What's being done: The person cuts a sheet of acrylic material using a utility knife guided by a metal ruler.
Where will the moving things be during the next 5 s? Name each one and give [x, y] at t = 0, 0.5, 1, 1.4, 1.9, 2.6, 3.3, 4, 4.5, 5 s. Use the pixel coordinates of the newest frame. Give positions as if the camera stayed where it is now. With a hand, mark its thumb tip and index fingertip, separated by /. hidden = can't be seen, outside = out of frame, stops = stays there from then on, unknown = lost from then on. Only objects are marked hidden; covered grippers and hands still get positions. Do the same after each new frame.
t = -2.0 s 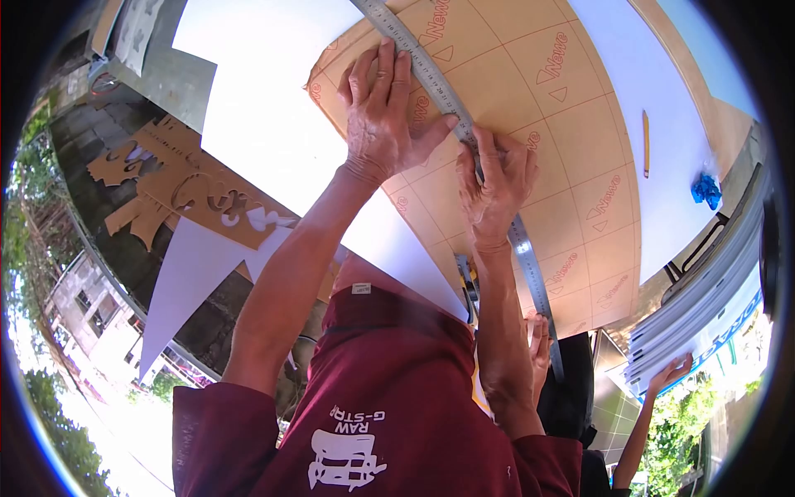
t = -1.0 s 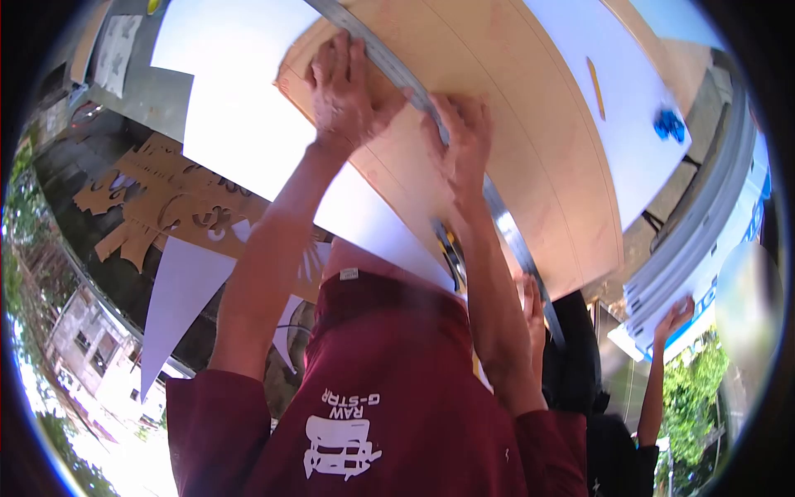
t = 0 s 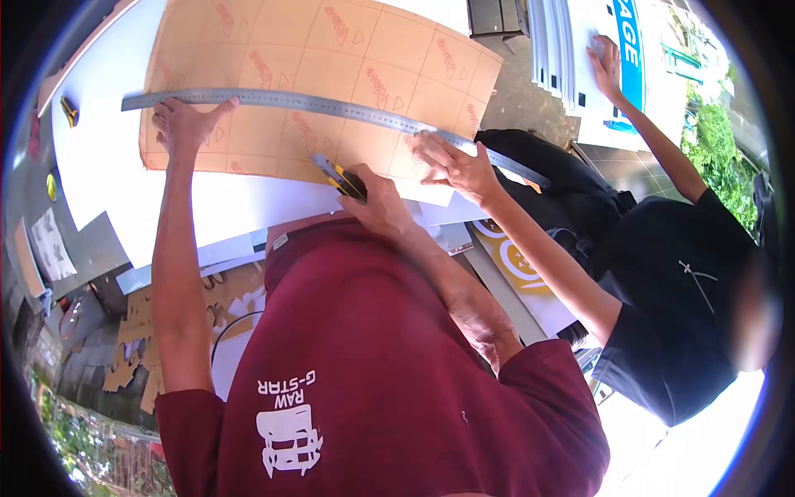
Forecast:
yellow and black utility knife: [345, 180] [355, 179] [365, 149] [219, 76] [178, 77] [182, 79] [198, 79] [218, 80] [258, 80] [284, 85]
right hand: [342, 197]/[347, 173] [342, 194]/[352, 172] [344, 155]/[344, 137] [211, 92]/[207, 81] [173, 87]/[169, 75] [167, 94]/[163, 85] [184, 92]/[176, 85] [219, 91]/[216, 82] [263, 93]/[252, 81] [290, 97]/[268, 82]

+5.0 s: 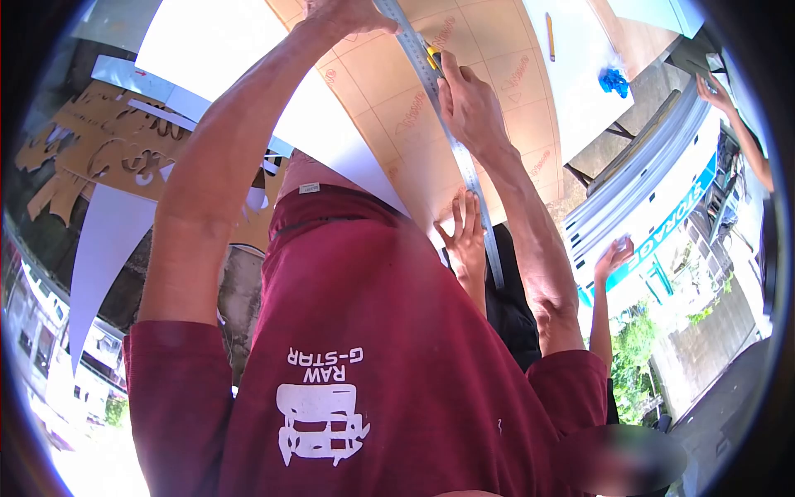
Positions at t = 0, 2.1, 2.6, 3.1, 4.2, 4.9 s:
yellow and black utility knife: [436, 61] hidden hidden [512, 258] outside outside

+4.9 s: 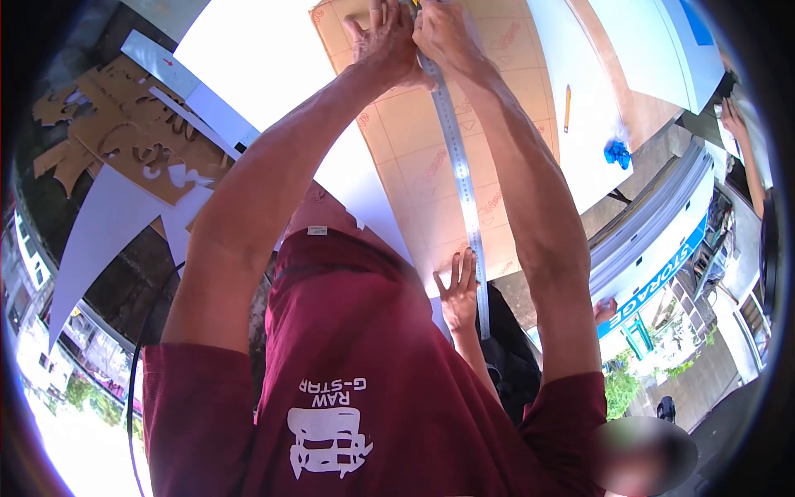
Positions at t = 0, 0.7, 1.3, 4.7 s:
yellow and black utility knife: [417, 5] [430, 23] [453, 89] [511, 197]
right hand: [419, 16]/outside [427, 38]/[430, 20] [453, 114]/[463, 99] [464, 226]/[476, 195]

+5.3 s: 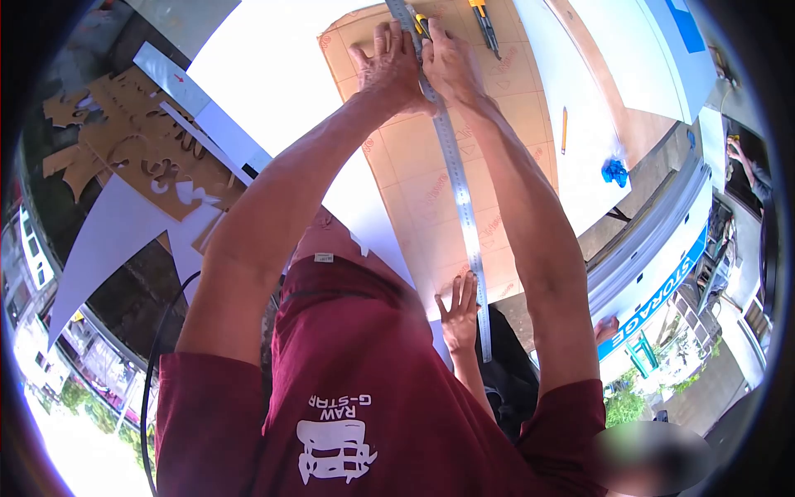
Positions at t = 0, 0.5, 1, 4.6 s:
yellow and black utility knife: [424, 26] [420, 25] [419, 38] [507, 338]
right hand: [425, 40]/[429, 19] [423, 39]/[427, 26] [423, 49]/[423, 27] [441, 301]/[451, 277]

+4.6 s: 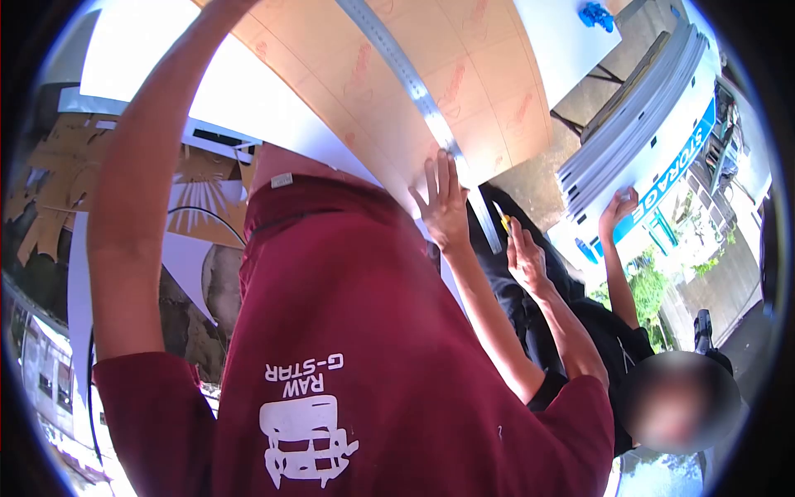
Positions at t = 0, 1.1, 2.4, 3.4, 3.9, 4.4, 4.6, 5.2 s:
yellow and black utility knife: [507, 224] outside stops

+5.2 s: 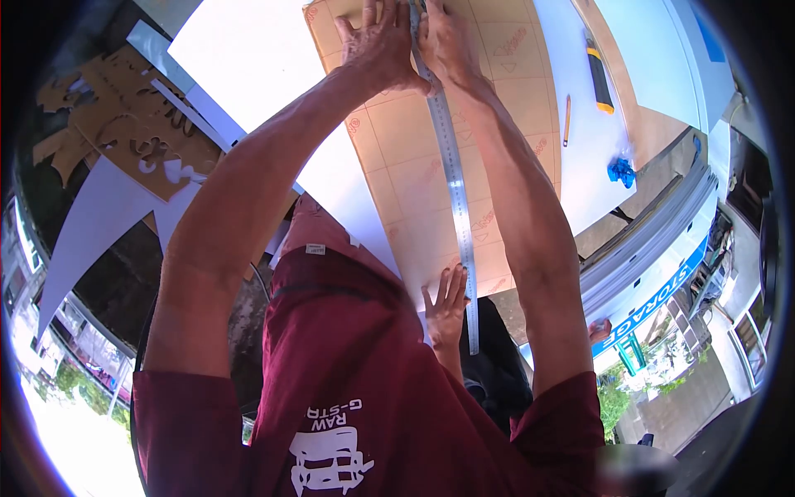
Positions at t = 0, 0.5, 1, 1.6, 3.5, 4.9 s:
metal-headed scoring cutter: [421, 10] [417, 15] [425, 42] [448, 112] [503, 315] [487, 311]
left hand: [426, 94]/outside [424, 94]/outside [414, 89]/outside [420, 89]/outside [401, 73]/outside [401, 67]/outside
right hand: [417, 8]/[417, 3] outside [427, 67]/[442, 31] [448, 143]/[463, 108] [431, 291]/[445, 264] [424, 287]/[442, 267]

